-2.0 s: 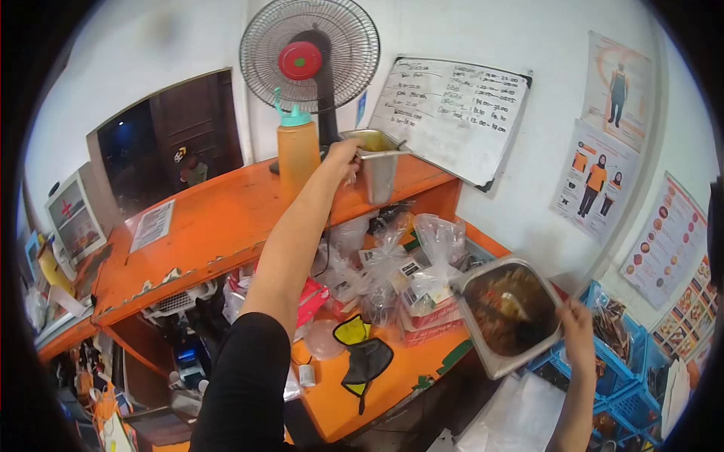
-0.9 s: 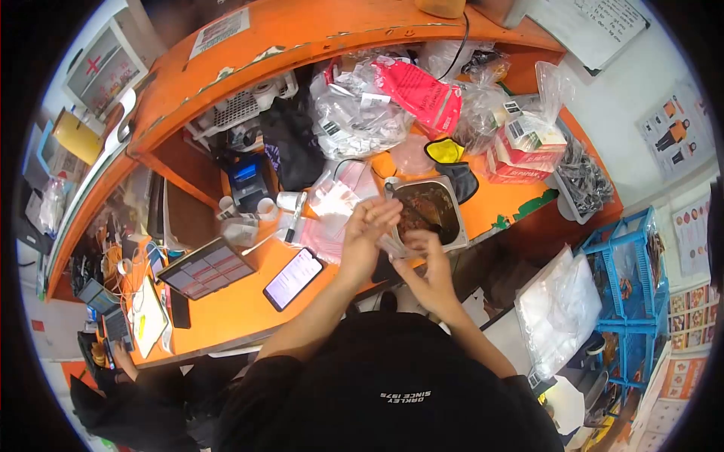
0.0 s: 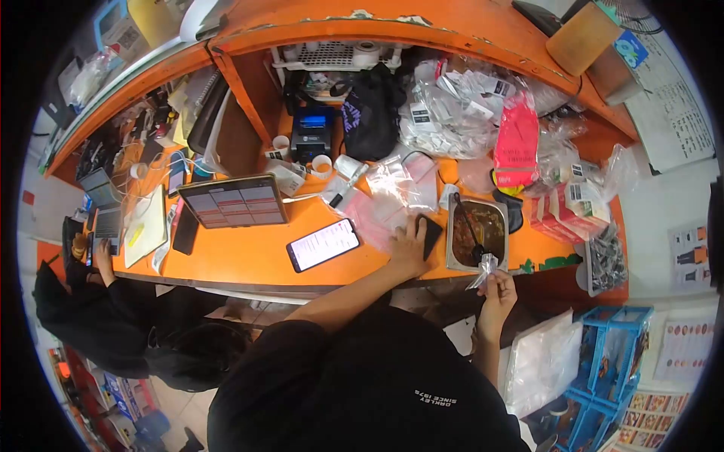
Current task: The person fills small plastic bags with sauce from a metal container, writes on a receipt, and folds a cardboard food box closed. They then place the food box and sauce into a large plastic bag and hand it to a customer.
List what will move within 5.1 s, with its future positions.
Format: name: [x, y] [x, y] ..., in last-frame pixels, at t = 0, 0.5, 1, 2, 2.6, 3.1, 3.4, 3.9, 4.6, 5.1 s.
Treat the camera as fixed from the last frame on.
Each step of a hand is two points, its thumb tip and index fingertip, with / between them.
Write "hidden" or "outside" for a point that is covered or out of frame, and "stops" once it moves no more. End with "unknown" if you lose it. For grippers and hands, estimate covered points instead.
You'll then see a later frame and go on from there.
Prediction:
small clear zip bag: [484, 270] [494, 258] [507, 283] [503, 261] [573, 261] [527, 275] [530, 261] [487, 240] [474, 262] [463, 267]
red plastic packet: [517, 141] [517, 141] [517, 141] [517, 141] [518, 154] [424, 82] [451, 79] [476, 86] stops
left hand: [431, 262]/[417, 217] [357, 99]/[319, 76] [366, 32]/[368, 23] [497, 233]/[507, 217] [527, 143]/[530, 134] [429, 84]/[420, 75] [450, 79]/[449, 65] [483, 233]/[482, 234] [466, 266]/[456, 273] [453, 274]/[446, 257]
right hand: [493, 272]/[493, 269] [502, 262]/[501, 260] [515, 282]/[515, 279] [512, 255]/[509, 255] [577, 257]/[576, 256] [536, 273]/[535, 272] [539, 260]/[536, 259] [504, 247]/[493, 242] [460, 272]/[458, 272] [476, 270]/[476, 272]

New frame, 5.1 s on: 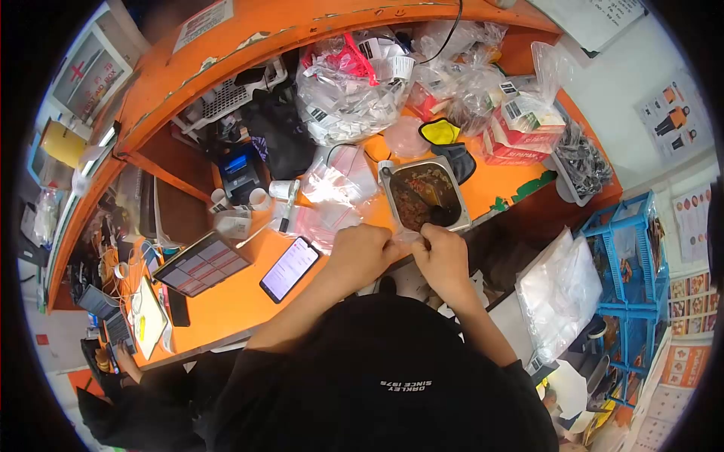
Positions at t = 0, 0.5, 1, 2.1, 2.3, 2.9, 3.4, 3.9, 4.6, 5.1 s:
small black ladle: [414, 194] [414, 194] [415, 191] [423, 202] [420, 206] [445, 200] [476, 180] [463, 190] [458, 209] [460, 203]
small clear zip bag: [406, 240] [406, 234] [366, 231] [375, 245] [374, 243] [352, 215] [400, 183] [422, 192] [414, 186] [413, 198]
left hand: [396, 252]/[383, 237] [407, 242]/[398, 218] [376, 218]/[370, 209] [372, 216]/[381, 211] [374, 215]/[381, 211] [365, 208]/[357, 195] [407, 197]/[408, 168] [425, 206]/[423, 174] [423, 196]/[415, 168] [415, 212]/[418, 167]
right hand: [422, 236]/[425, 238] [406, 245]/[407, 233] [415, 184]/[422, 180] [411, 210]/[412, 211] [407, 214]/[408, 214] [441, 190]/[433, 197] [488, 167]/[475, 171] [455, 180]/[450, 182] [443, 198]/[439, 188] [453, 195]/[447, 196]

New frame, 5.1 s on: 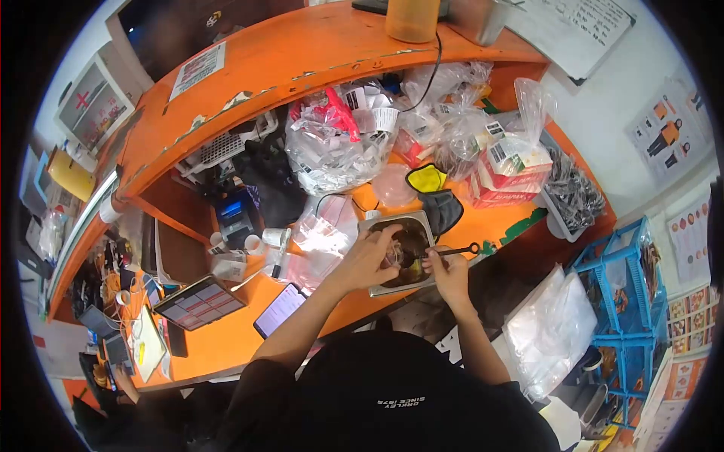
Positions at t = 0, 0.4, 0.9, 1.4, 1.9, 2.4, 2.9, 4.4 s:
small black ladle: [442, 253] [442, 253] [440, 256] [445, 245] [452, 246] [418, 232] [388, 219] [388, 219]
small clear zip bag: [393, 253] [393, 258] [393, 255] [385, 252] [371, 252] [375, 247] [389, 242] [407, 279]
left hand: [395, 266]/[397, 223] [394, 272]/[396, 214] [395, 269]/[410, 212] [386, 267]/[373, 208] [372, 265]/[364, 207] [386, 253]/[347, 209] [395, 250]/[357, 206] [404, 261]/[407, 264]
right hand: [433, 248]/[428, 247] [453, 246]/[441, 246] [450, 248]/[436, 248] [460, 237]/[447, 237] [459, 240]/[449, 238] [414, 263]/[442, 223] [393, 264]/[409, 219] [456, 308]/[459, 305]

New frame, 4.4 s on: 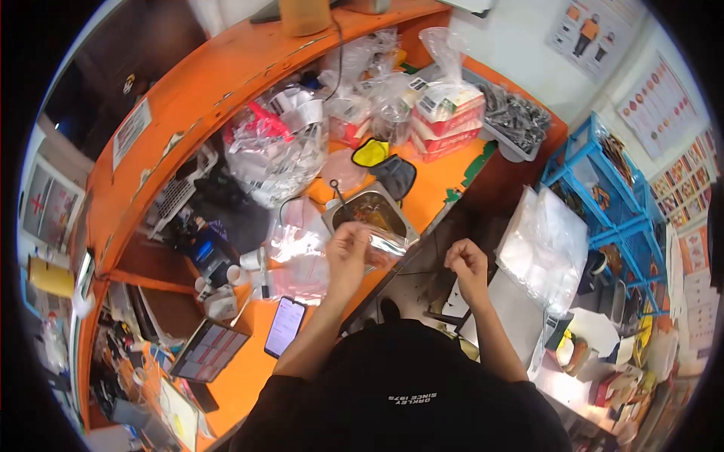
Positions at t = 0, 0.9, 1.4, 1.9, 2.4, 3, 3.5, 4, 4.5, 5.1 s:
small clear zip bag: [382, 246] [579, 349] stops
grey and yellow cloth: [386, 167] [378, 179] [461, 248] [466, 283] [403, 179] [387, 179] stops
printed paper receipt: [552, 342] [552, 342] [552, 342] [552, 342] [560, 326] [544, 341] stops
slim silver pen: hidden hidden [547, 330] [547, 330] [551, 348] [554, 371] [541, 364] [538, 366] [536, 370] [536, 371]
left hand: [371, 229]/[375, 230] [394, 168]/[399, 167] [484, 256]/[494, 248] [507, 293]/[518, 276] [480, 157]/[474, 141] [529, 349]/[544, 331] [524, 354]/[541, 332] stops
right hand: [439, 255]/[441, 251] [590, 357]/[588, 361] [501, 267]/[503, 251] [520, 291]/[510, 287] [545, 323]/[547, 323] [559, 367]/[552, 363] [538, 350]/[539, 353] [536, 349]/[537, 355] [534, 353]/[535, 359] [533, 356]/[534, 362]

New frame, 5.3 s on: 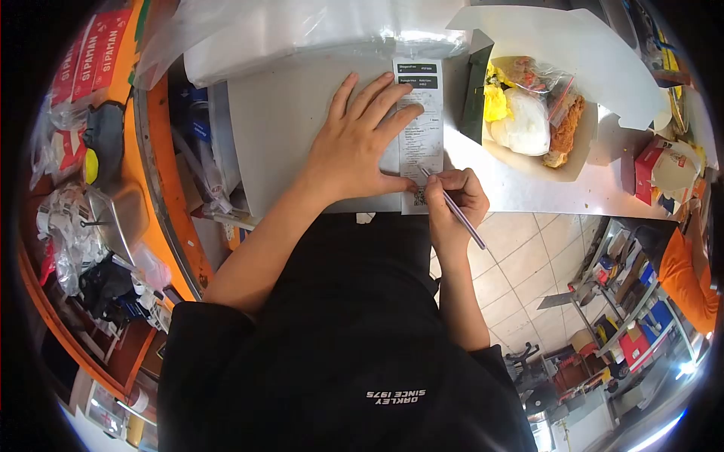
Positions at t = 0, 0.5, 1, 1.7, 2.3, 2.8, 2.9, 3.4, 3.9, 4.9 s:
cardboard food box: [534, 114] [534, 114] [534, 114] [556, 111] [542, 132] [529, 138] [520, 136] [528, 136] [517, 102] [533, 107]
printed paper receipt: [420, 136] [420, 136] [430, 137] [573, 202] stops
slim silver pen: [454, 208] [457, 212] [473, 200] hidden hidden hidden hidden hidden hidden [477, 163]
strip of clear tape: hidden hidden hidden hidden hidden hidden hidden hidden outside [537, 160]
left hand: [408, 178]/[420, 110] [407, 175]/[420, 110] [417, 187]/[414, 98] [583, 13]/[589, 0] [520, 117]/[509, 74] [522, 122]/[489, 108] [493, 121]/[471, 85] [484, 176]/[508, 146] [541, 159]/[543, 151] [540, 154]/[555, 145]
right hand: [431, 173]/[440, 185] [429, 170]/[437, 184] [444, 175]/[454, 180] [652, 100]/[655, 85] [601, 156]/[608, 138] [577, 158]/[588, 144] [577, 160]/[586, 139] [551, 193]/[572, 161] outside [545, 162]/[584, 139]

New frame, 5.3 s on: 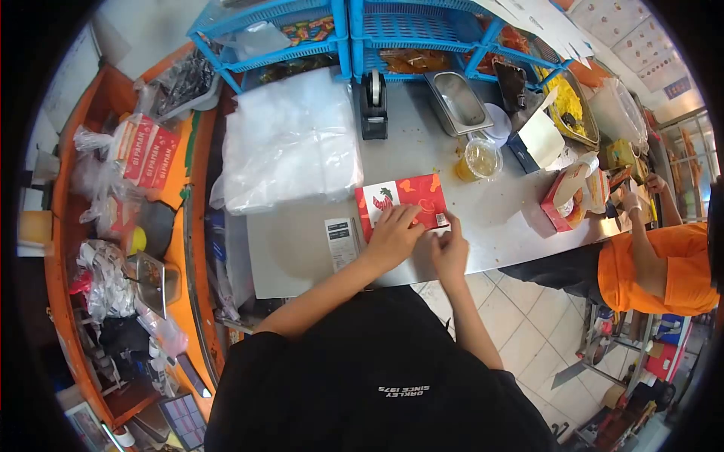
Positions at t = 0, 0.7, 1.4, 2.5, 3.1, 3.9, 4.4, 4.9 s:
cardboard food box: [402, 206] [395, 207] [395, 207] [395, 207] [395, 225] [356, 226] [356, 223] [382, 230]
printed paper receipt: [343, 245] [336, 263] [305, 241] [398, 214] [400, 219] [353, 216] [356, 219] [384, 217]
strip of clear tape: hidden hidden [386, 129] [352, 203] [349, 209] hidden hidden hidden
strip of clear tape: hidden hidden hidden hidden hidden [376, 111] [422, 191] [411, 221]
left hand: [416, 233]/[416, 224] [327, 238]/[320, 224] [305, 238]/[284, 219] [348, 197]/[349, 196] [348, 206]/[340, 199] [386, 250]/[399, 203] [382, 248]/[398, 204] [397, 261]/[413, 206]
right hand: [436, 232]/[449, 212] [402, 139]/[407, 136] [379, 129]/[387, 133] [434, 208]/[441, 205] [431, 218]/[433, 221] [373, 107]/[373, 116] [423, 171]/[419, 184] [411, 218]/[407, 226]

